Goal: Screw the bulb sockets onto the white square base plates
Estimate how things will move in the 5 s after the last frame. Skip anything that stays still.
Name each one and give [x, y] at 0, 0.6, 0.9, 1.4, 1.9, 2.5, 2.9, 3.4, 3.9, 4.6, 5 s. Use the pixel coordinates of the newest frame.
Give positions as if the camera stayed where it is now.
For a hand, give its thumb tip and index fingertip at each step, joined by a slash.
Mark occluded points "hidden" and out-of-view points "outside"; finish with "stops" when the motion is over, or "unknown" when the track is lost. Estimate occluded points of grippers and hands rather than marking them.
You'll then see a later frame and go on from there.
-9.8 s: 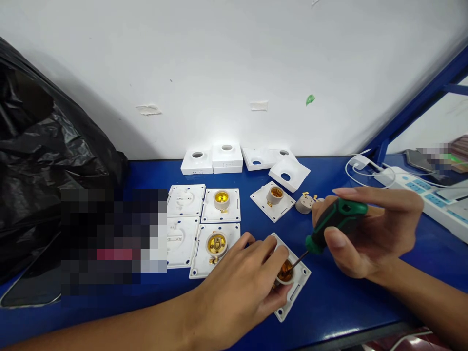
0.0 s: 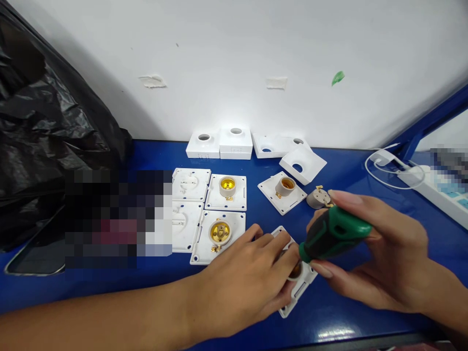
right hand: [307, 266]/[333, 187] [311, 257]/[331, 186] [310, 267]/[339, 186] [311, 265]/[332, 186] [309, 267]/[331, 184] [312, 266]/[335, 186] [310, 288]/[325, 187] [308, 263]/[334, 179] [314, 265]/[343, 176] [289, 307]/[306, 201] [309, 266]/[342, 170]

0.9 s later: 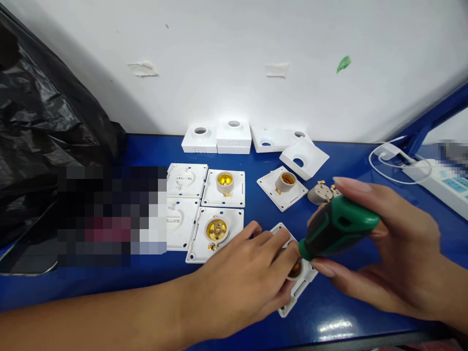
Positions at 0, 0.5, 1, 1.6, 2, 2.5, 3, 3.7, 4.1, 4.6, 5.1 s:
green and black screwdriver: [335, 228] [337, 228] [337, 227] [337, 227] [345, 237] [345, 237] [343, 236] [345, 237] [344, 236] [341, 229] [341, 226]
right hand: [312, 268]/[349, 182] [312, 267]/[340, 182] [310, 269]/[339, 179] [313, 269]/[344, 181] [311, 293]/[333, 182] [309, 267]/[345, 174] [316, 269]/[356, 170] unknown

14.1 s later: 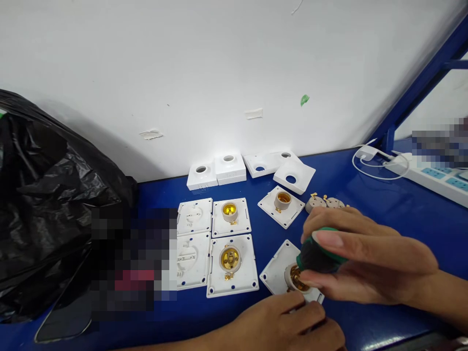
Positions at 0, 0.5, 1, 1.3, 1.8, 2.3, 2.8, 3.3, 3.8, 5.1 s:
green and black screwdriver: [317, 253] [326, 250] [353, 225] [341, 209] [332, 211] [335, 191] [323, 198] [321, 199] [324, 198] [339, 161]
white base plate with copper-colored socket: [294, 277] [293, 272] [281, 243] [287, 246] stops
empty white square base plate: [189, 260] [189, 260] [189, 260] [189, 260] [197, 275] [199, 295] [201, 304] hidden hidden [342, 304]
empty white square base plate: [195, 216] [195, 216] [195, 216] [195, 216] [210, 220] [213, 229] [213, 231] hidden hidden [310, 227]
left hand: [340, 337]/[325, 337] [333, 330]/[326, 329] [314, 307]/[307, 277] [198, 250]/[208, 232] [197, 229]/[196, 235] [192, 229]/[190, 231] [203, 240]/[208, 241] unknown
right hand: [306, 275]/[313, 227] [315, 262]/[321, 237] [327, 226]/[376, 199] [319, 212]/[336, 188] [316, 217]/[322, 193] [319, 191]/[327, 168] [308, 202]/[312, 179] [306, 204]/[308, 180] [310, 203]/[311, 180] [330, 158]/[334, 138]

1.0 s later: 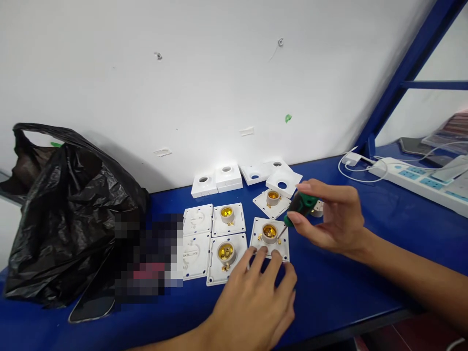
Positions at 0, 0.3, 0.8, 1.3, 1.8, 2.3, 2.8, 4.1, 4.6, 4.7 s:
green and black screwdriver: [298, 210] [297, 201] [294, 204] [300, 190] [292, 196] [291, 197] [292, 196] [307, 168] [285, 178] [283, 177]
empty white square base plate: [193, 256] [193, 256] [189, 254] [188, 266] [188, 268] hidden hidden [267, 263] [302, 303] [299, 300]
empty white square base plate: [197, 219] [197, 219] [201, 216] [202, 222] [201, 221] hidden hidden [258, 217] [290, 236] [290, 236]
left hand: [294, 289]/[289, 265] [199, 244]/[208, 231] [200, 229]/[199, 235] [195, 228]/[193, 231] [204, 238]/[209, 240] unknown
right hand: [289, 214]/[298, 189] [286, 206]/[290, 186] [284, 209]/[284, 191] [289, 191]/[292, 173] [282, 200]/[283, 182] [281, 201]/[280, 183] [283, 201]/[282, 183] [299, 166]/[301, 150] [277, 184]/[276, 169] [275, 183]/[276, 169]

